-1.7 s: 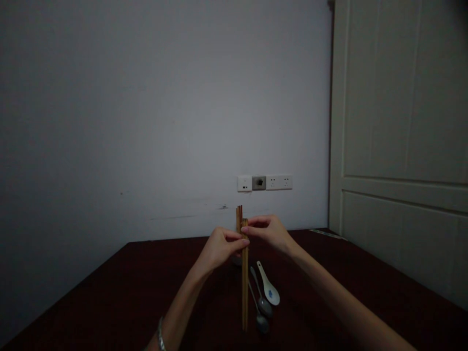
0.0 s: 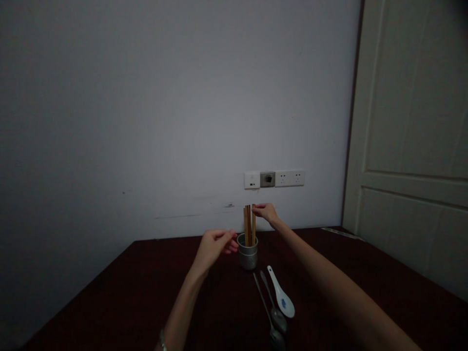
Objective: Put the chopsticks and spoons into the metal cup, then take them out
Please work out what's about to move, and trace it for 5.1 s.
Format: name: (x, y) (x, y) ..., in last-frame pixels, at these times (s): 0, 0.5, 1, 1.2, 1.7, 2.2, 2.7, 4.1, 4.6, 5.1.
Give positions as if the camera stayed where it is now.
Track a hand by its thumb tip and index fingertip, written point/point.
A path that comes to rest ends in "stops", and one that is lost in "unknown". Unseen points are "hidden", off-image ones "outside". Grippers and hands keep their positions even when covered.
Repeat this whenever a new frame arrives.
slim long-handled metal spoon: (265, 305) (265, 305) (265, 305) (265, 305) (265, 305) (265, 305) (265, 305) (264, 303) (262, 301) (257, 255)
left hand: (235, 230)/(237, 239) (236, 231)/(238, 241) (239, 233)/(240, 243) (239, 234)/(240, 247) (247, 252)/(245, 262) (253, 277)/(256, 280) (257, 302)/(261, 303) (264, 309)/(264, 310) (259, 306)/(261, 306) (260, 265)/(264, 265)
right hand: (251, 210)/(253, 209) (251, 211)/(252, 212) (250, 214)/(252, 214) (249, 215)/(251, 215) (278, 246)/(276, 245) (299, 284)/(292, 275) stops

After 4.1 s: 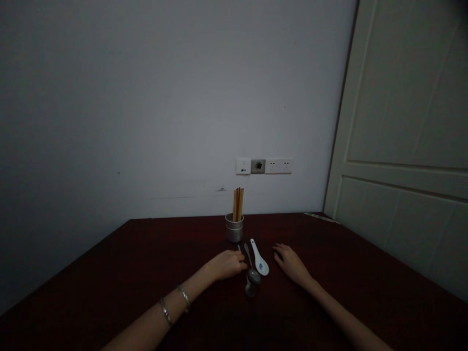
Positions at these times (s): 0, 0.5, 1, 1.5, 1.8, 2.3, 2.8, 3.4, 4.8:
slim long-handled metal spoon: (245, 268) (242, 265) (239, 226) (240, 221) (239, 224) (237, 227) (238, 230) (233, 221) (232, 214)
left hand: (243, 269)/(243, 271) (238, 264)/(240, 266) (239, 229)/(243, 230) (242, 224)/(244, 224) (241, 227)/(242, 227) (238, 229)/(240, 228) (239, 231)/(241, 232) (233, 225)/(233, 221) (213, 217)/(217, 222)
right hand: (276, 254)/(272, 248) (276, 254)/(272, 248) (276, 254)/(272, 248) (276, 254)/(272, 248) (275, 254)/(272, 248) (270, 240)/(267, 237) (239, 221)/(238, 224) (233, 213)/(233, 217) (232, 209)/(231, 210)

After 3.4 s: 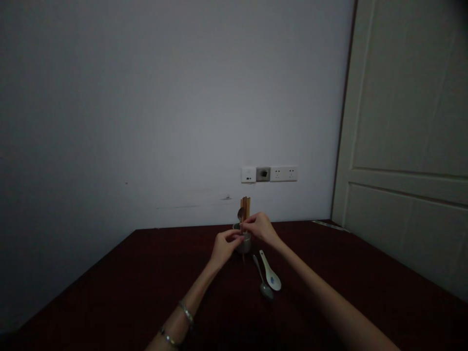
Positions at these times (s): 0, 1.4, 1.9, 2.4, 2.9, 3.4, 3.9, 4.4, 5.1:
slim long-handled metal spoon: (242, 232) (239, 223) (239, 225) (239, 223) stops
left hand: (243, 237)/(243, 232) (222, 228)/(225, 233) (223, 229)/(226, 235) (225, 230)/(227, 237) (227, 231)/(229, 237) (247, 260)/(250, 260) (258, 273)/(265, 274) (260, 275)/(266, 279) (262, 280)/(263, 281)
right hand: (243, 224)/(242, 228) (239, 218)/(238, 219) (238, 220)/(238, 223) unknown

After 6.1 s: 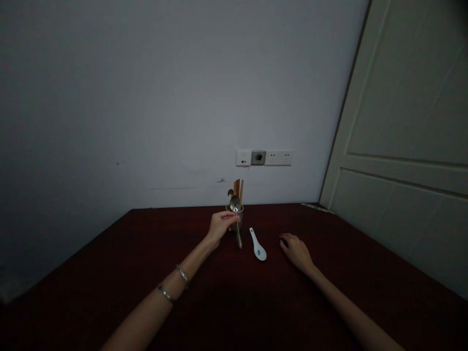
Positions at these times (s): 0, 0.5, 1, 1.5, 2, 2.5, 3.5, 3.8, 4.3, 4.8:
larger metal spoon: (237, 219) (238, 226) (239, 227) (237, 205) (232, 196) (231, 205) stops
left hand: (240, 217)/(239, 218) (240, 223)/(238, 222) (241, 226)/(240, 226) (228, 214)/(231, 217) (212, 210)/(217, 217) (214, 213)/(218, 220) (215, 214)/(219, 223) (216, 215)/(219, 223) (239, 233)/(239, 237) (254, 229)/(251, 228)
right hand: (282, 241)/(279, 237) (283, 242)/(279, 238) (251, 210)/(248, 208) (243, 187)/(242, 189) (233, 180)/(232, 182) (230, 194)/(230, 195) (230, 196)/(231, 197) (236, 193)/(236, 195) (271, 238)/(269, 235) (275, 247)/(272, 242)

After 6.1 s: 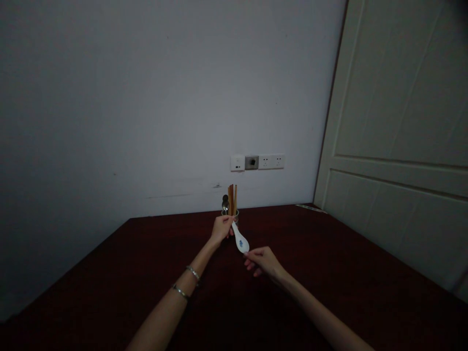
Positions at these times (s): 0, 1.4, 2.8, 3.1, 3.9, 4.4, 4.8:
white ceramic soup spoon: (240, 239) (239, 225) (228, 214) stops
left hand: (235, 217)/(237, 222) (242, 244)/(243, 248) (238, 240)/(238, 251) (238, 240)/(238, 251) (225, 237)/(229, 243) (218, 248)/(217, 243) (220, 252)/(218, 248)
right hand: (244, 253)/(246, 262) (239, 209)/(237, 211) (229, 208)/(229, 210) (229, 209)/(229, 210) (242, 236)/(243, 234) (245, 257)/(248, 248) (247, 259)/(248, 251)

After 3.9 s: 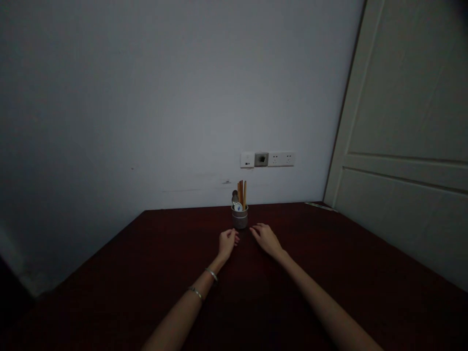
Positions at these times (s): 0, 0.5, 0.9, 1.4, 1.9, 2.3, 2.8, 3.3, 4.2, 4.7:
white ceramic soup spoon: (238, 208) (238, 208) (238, 208) (238, 208) (238, 208) (238, 208) (238, 208) (238, 208) (181, 209) (142, 223)
metal cup: (240, 217) (240, 217) (240, 217) (240, 217) (240, 217) (240, 217) (240, 217) (240, 217) (184, 220) (147, 231)
left hand: (235, 229)/(239, 235) (228, 240)/(227, 235) (230, 244)/(228, 239) (229, 245)/(229, 240) (228, 245)/(228, 240) (235, 234)/(229, 225) (245, 218)/(234, 209) (245, 214)/(236, 206) (188, 215)/(180, 209) (150, 228)/(140, 221)
right hand: (252, 229)/(252, 228) (255, 249)/(257, 241) (257, 251)/(257, 244) (257, 251)/(257, 244) (257, 251)/(257, 244) (257, 251)/(256, 243) (258, 251)/(257, 244) (258, 251)/(256, 244) (196, 226)/(199, 210) (146, 243)/(156, 220)

